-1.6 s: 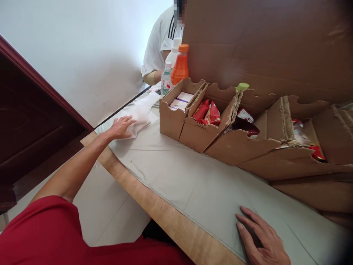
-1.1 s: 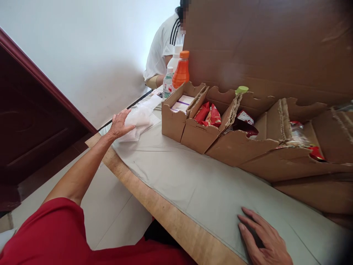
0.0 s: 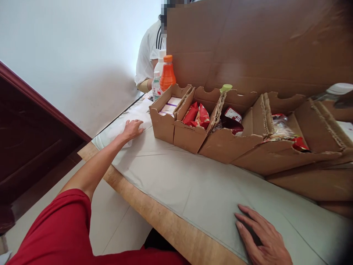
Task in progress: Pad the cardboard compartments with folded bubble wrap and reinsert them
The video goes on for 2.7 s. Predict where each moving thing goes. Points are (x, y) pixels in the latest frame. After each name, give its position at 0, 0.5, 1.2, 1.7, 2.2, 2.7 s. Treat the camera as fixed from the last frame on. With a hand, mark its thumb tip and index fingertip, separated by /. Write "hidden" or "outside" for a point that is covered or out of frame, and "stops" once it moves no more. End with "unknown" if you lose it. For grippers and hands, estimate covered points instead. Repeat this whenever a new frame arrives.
pile of bubble wrap sheets: (126, 130) (153, 137) stops
left hand: (143, 128)/(144, 123) (186, 189)/(190, 173) (239, 236)/(247, 224) (237, 234)/(251, 226) (238, 234)/(251, 226) (242, 231)/(244, 216)
right hand: (238, 224)/(234, 216) (241, 226)/(233, 219) outside outside outside outside

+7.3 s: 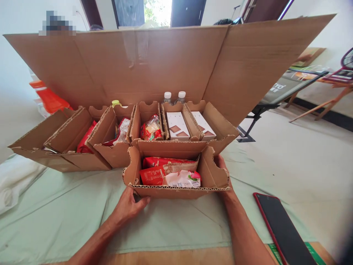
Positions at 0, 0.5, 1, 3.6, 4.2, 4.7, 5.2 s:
cardboard compartment with red and pink snack packets: (175, 171) (177, 173) (199, 168) (189, 171) stops
bubble wrap strip: hidden hidden hidden outside (85, 202) (124, 224) (159, 218)
left hand: (148, 194)/(146, 182) (145, 199)/(140, 208) (158, 200)/(162, 179) outside unknown

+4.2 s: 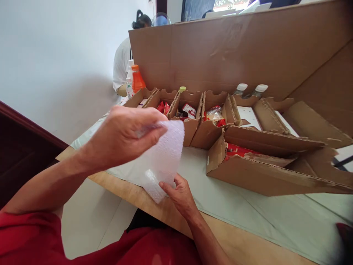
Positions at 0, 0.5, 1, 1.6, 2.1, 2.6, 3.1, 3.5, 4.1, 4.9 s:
cardboard compartment with red and pink snack packets: (270, 162) (270, 162) (270, 162) (256, 160) (253, 160) stops
bubble wrap strip: (163, 158) (179, 187) (204, 198) (204, 198) (201, 196) (199, 195) (164, 206) (171, 180) (171, 171) (174, 180)
left hand: (166, 126)/(165, 132) (147, 153)/(145, 154) (184, 171)/(185, 156) (204, 178)/(200, 159) (190, 197)/(197, 193) (167, 170)/(170, 166) (151, 198)/(156, 187) (151, 208)/(159, 198) (153, 194)/(156, 196) (158, 207)/(163, 195)
right hand: (160, 180)/(159, 177) (224, 208)/(219, 203) (298, 208)/(305, 200) (269, 193)/(270, 188) (220, 206)/(215, 196) (249, 203)/(254, 204) (194, 185)/(186, 181) (190, 210)/(182, 189) (174, 215)/(175, 193) (178, 208)/(172, 203)

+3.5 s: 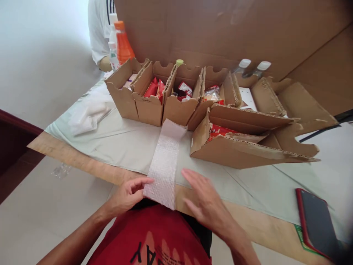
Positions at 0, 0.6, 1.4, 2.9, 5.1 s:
bubble wrap strip: (165, 163) (165, 154) (168, 163) (168, 164) (224, 143)
left hand: (147, 192)/(154, 182) (148, 178)/(151, 180) (153, 190)/(158, 179) (156, 169)/(158, 162) (195, 153)/(194, 129)
right hand: (185, 191)/(178, 172) (169, 195)/(170, 175) (173, 189)/(167, 184) (174, 178)/(170, 170) unknown

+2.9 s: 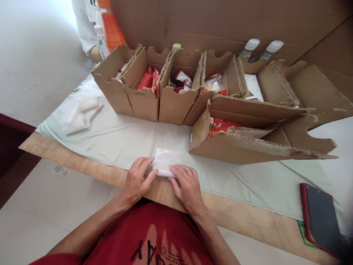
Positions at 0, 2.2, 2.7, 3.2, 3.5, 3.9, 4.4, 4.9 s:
cardboard compartment with red and pink snack packets: (256, 132) (256, 132) (244, 170) (282, 178) (281, 168) (331, 156) (279, 160) (321, 178)
bubble wrap strip: (166, 162) (227, 140) (212, 167) (235, 177) (244, 172) (268, 153) (250, 168) (334, 197)
left hand: (154, 168)/(155, 160) (195, 151)/(194, 125) (199, 176)/(192, 154) (221, 187)/(216, 158) (222, 186)/(217, 165) (239, 164)/(237, 145) (230, 184)/(224, 150) (243, 214)/(267, 196)

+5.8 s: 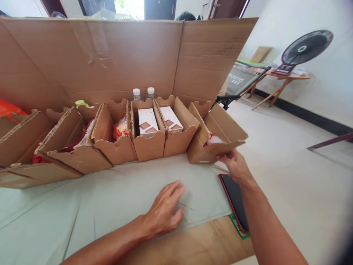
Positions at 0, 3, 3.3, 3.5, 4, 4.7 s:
cardboard compartment with red and pink snack packets: (215, 135) (183, 124) stops
cardboard compartment with white box: (177, 126) hidden (122, 193) (116, 176) (118, 175) (92, 181)

